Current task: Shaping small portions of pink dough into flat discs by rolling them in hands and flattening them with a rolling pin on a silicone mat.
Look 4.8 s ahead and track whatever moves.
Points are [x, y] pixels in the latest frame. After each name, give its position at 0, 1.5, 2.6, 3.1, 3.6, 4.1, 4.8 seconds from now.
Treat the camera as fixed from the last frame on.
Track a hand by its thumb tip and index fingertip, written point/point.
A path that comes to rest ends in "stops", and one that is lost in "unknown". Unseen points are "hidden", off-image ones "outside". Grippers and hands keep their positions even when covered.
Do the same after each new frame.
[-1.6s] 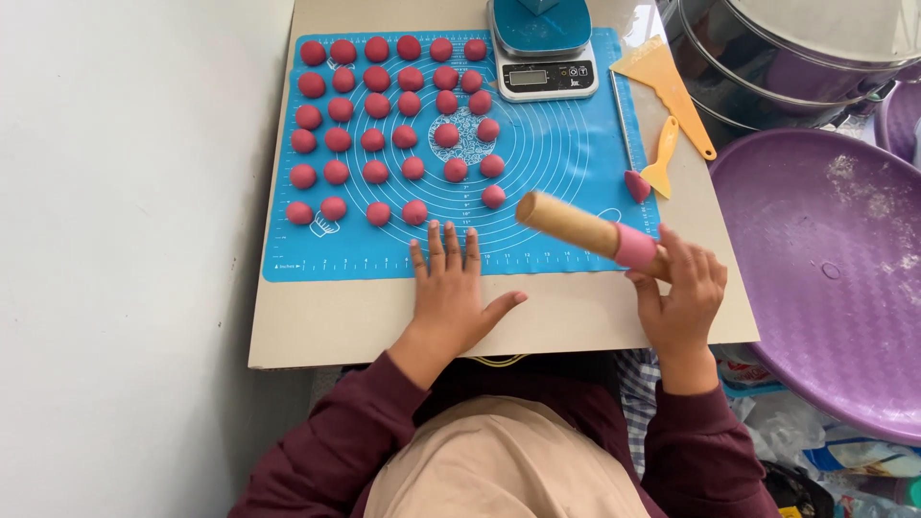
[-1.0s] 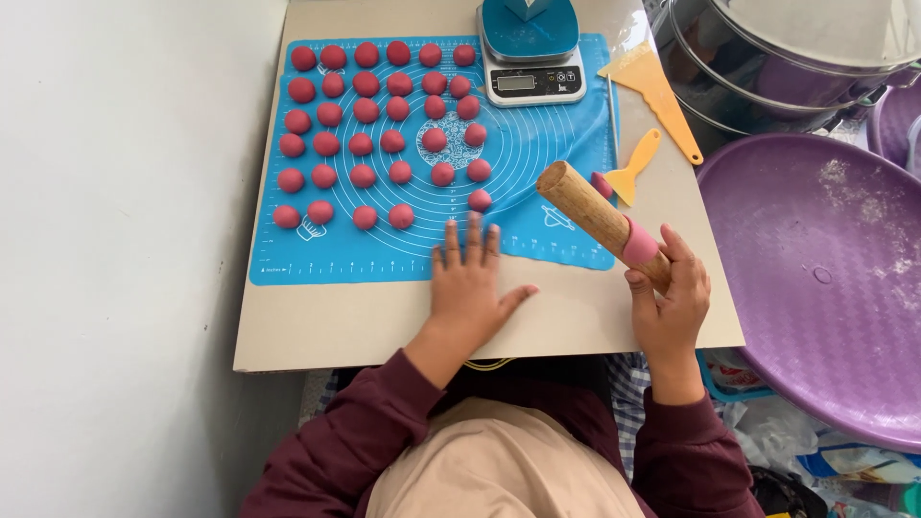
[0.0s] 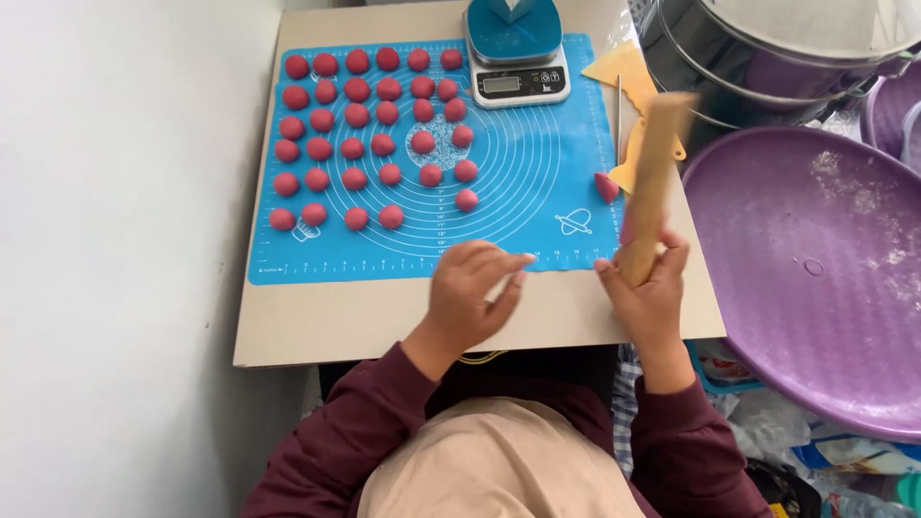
wooden rolling pin: [651, 191] [446, 249] [600, 266] [521, 269] [493, 288] [494, 306] [494, 272]
flat pink dough disc: [626, 230] [452, 291] [488, 279] [477, 303] stops
left hand: [524, 276]/[535, 261] [499, 292]/[403, 244] [480, 283]/[472, 250] [453, 298]/[440, 255] [455, 259]/[434, 218] [457, 291]/[439, 253] [460, 238]/[430, 198]
right hand: [592, 261]/[653, 234] [471, 315]/[497, 291] [595, 331]/[578, 277] [541, 324]/[546, 271] [519, 266]/[520, 228] [523, 296]/[529, 249] [510, 232]/[521, 186]

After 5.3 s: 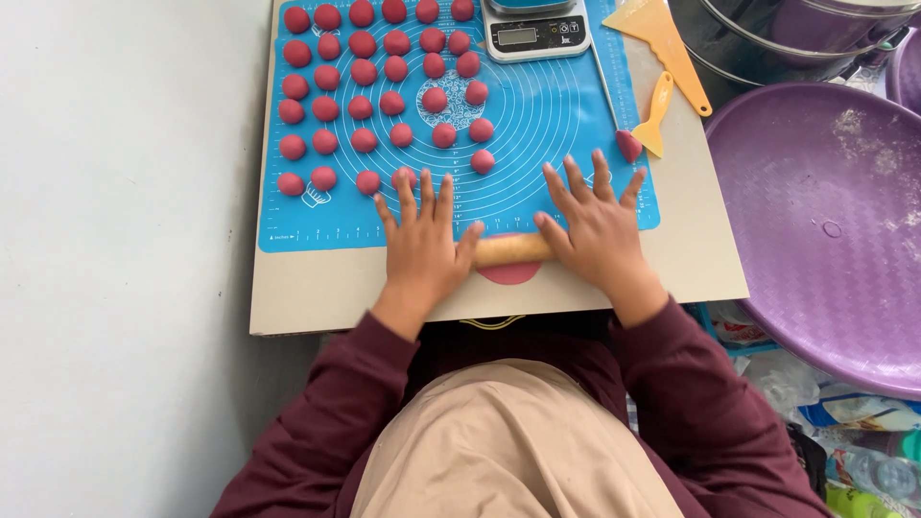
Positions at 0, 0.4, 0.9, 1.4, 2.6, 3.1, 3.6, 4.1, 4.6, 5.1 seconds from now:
wooden rolling pin: [511, 250] [515, 279] [514, 298] [501, 327] [674, 66] [650, 61] stops
flat pink dough disc: [508, 268] [511, 273] [524, 289] [500, 292] [489, 248] [489, 246] [485, 247] [482, 250] [477, 253] [472, 257]
small yellow scraper: [655, 117] [655, 117] [655, 117] [655, 117] [655, 117] [655, 117] [657, 115] [663, 83] [618, 87] [587, 110]
left hand: [480, 225]/[447, 176] [490, 290]/[469, 238] [521, 313]/[527, 268] [492, 265]/[507, 289] [471, 240]/[482, 223] [466, 236]/[482, 221] [463, 236]/[481, 222] [463, 237]/[480, 223] [463, 242]/[482, 226] [466, 248]/[486, 229]
right hand: [536, 214]/[545, 166] [541, 297]/[555, 260] [542, 318]/[558, 279] [546, 306]/[552, 301] [678, 108]/[698, 82] [674, 125]/[656, 103] [677, 132]/[646, 117] [669, 99]/[672, 90] [632, 104]/[647, 95] [619, 124]/[628, 117]

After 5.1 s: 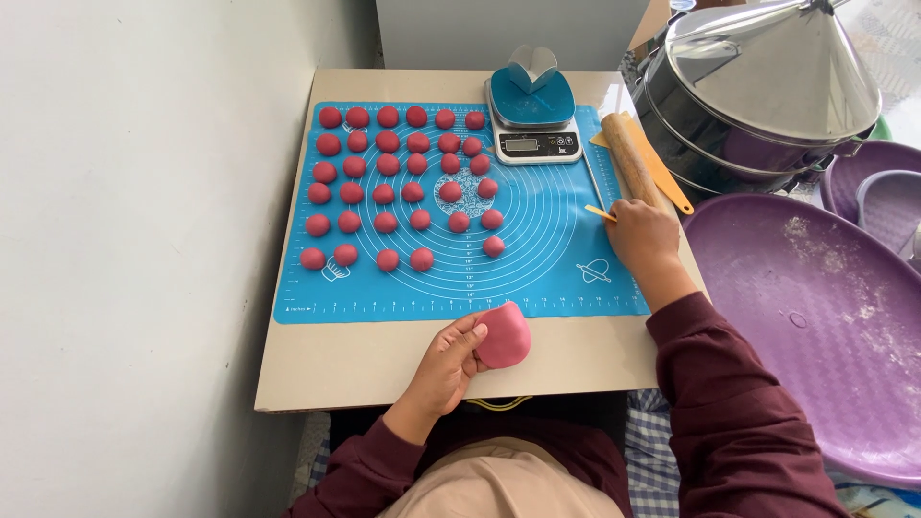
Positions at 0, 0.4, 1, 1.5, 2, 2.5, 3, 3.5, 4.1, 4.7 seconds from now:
flat pink dough disc: [502, 335] [501, 335] [501, 335] [501, 336] [503, 337] [503, 338] [503, 336] [562, 326] [550, 323] [536, 320]
small yellow scraper: [603, 214] [629, 206] [638, 231] [637, 249] [666, 243] [667, 252] [666, 256] [658, 258] [691, 255] [650, 266]
pink dough wedge: [625, 242] [629, 244] [611, 269] stops
left hand: [483, 326]/[499, 309] [482, 326]/[499, 309] [482, 326]/[499, 309] [481, 326]/[498, 309] [482, 327]/[499, 309] [485, 327]/[506, 312] [485, 303]/[503, 302] [564, 319]/[577, 317] [550, 308]/[560, 301] [547, 308]/[559, 278]
right hand: [609, 221]/[616, 215] [630, 213]/[636, 207] [620, 242]/[645, 228] [640, 271]/[652, 231] [664, 260]/[689, 246] [673, 252]/[681, 254] [662, 253]/[670, 255] [650, 257]/[656, 250] [679, 250]/[687, 244] [643, 257]/[640, 263]

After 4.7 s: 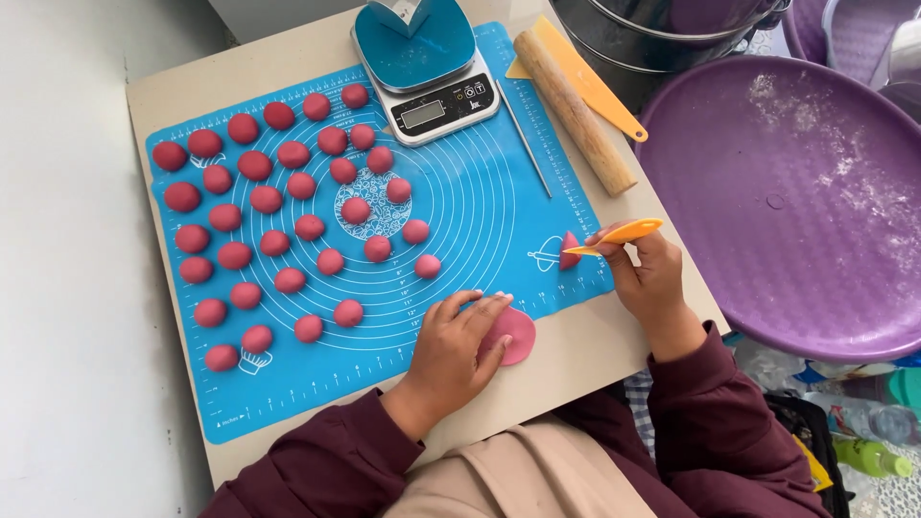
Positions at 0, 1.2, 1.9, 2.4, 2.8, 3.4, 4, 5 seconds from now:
small yellow scraper: [613, 239] [604, 229] [562, 195] stops
tiny pink dough piece: hidden [567, 270] [567, 265] hidden hidden hidden hidden [433, 251]
left hand: [508, 337]/[512, 297] [507, 335]/[510, 301] [465, 305]/[470, 279] [395, 242]/[441, 204] [429, 254]/[432, 198] [341, 261]/[324, 208] [355, 268]/[344, 218] [441, 262]/[387, 226]
right hand: [603, 237]/[600, 243] [595, 233]/[598, 233] [556, 257]/[557, 245] [448, 325]/[433, 314] [406, 324]/[368, 234] [428, 272]/[388, 201] [446, 330]/[396, 243] [428, 208]/[397, 217]

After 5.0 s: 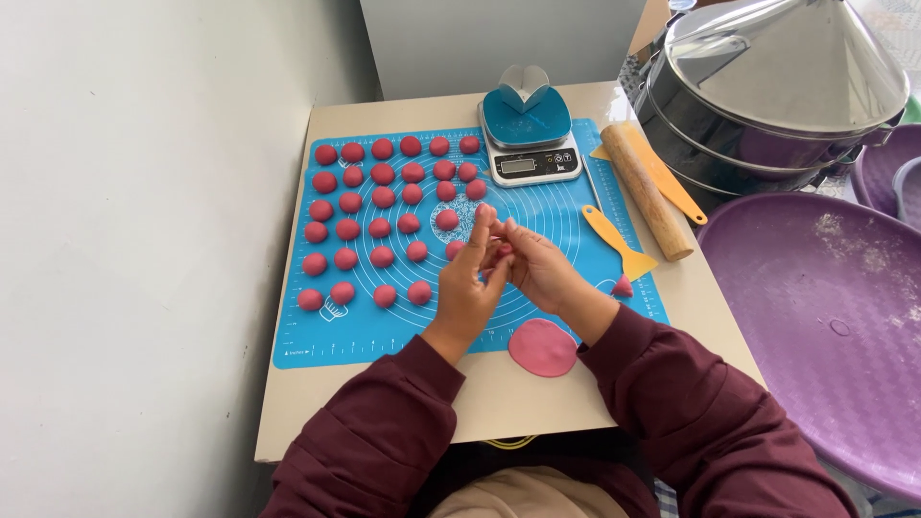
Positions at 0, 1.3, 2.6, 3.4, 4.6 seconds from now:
flat pink dough disc: [543, 347] [547, 350] [514, 281] [507, 266] [493, 268]
tiny pink dough piece: [505, 249] [535, 220] hidden [548, 237] [504, 275]
left hand: [509, 259]/[481, 208] [553, 332]/[549, 318] [498, 243]/[506, 249] [496, 250]/[508, 243] [496, 265]/[501, 247]
right hand: [508, 220]/[481, 224] [535, 222]/[535, 208] [540, 239]/[507, 271] [551, 250]/[531, 221] [496, 273]/[501, 260]

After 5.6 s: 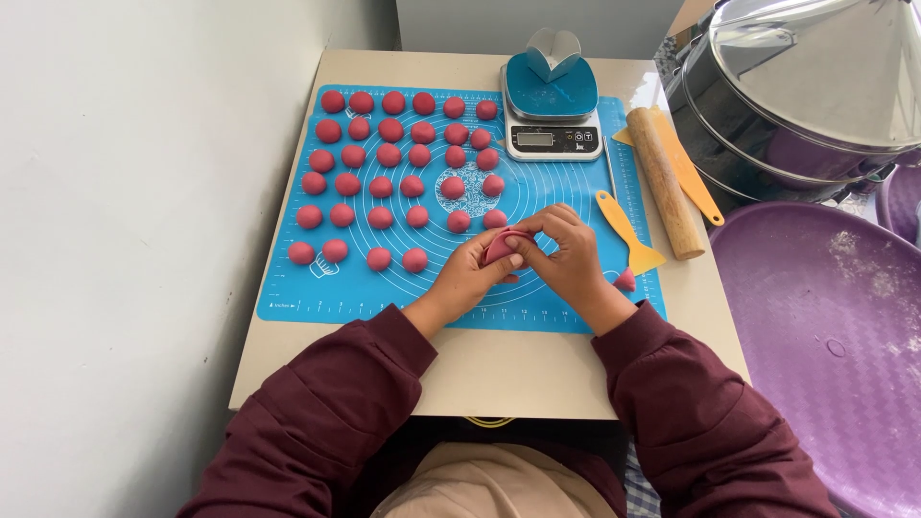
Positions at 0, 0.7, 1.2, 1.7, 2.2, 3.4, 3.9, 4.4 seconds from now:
flat pink dough disc: [504, 249] [504, 244] [501, 234] [504, 230] [505, 238] [514, 238] stops
left hand: [521, 258]/[524, 230] [519, 248]/[522, 218] [486, 223]/[505, 208] [484, 220]/[504, 207] [493, 228]/[511, 214] [524, 258]/[507, 209] [518, 245]/[517, 236] [524, 257]/[517, 225]
right hand: [507, 236]/[510, 231] [508, 239]/[514, 232] [504, 243]/[510, 227] [536, 213]/[510, 223] [515, 224]/[515, 232] [533, 212]/[528, 239] [516, 222]/[517, 223] [539, 208]/[521, 224]

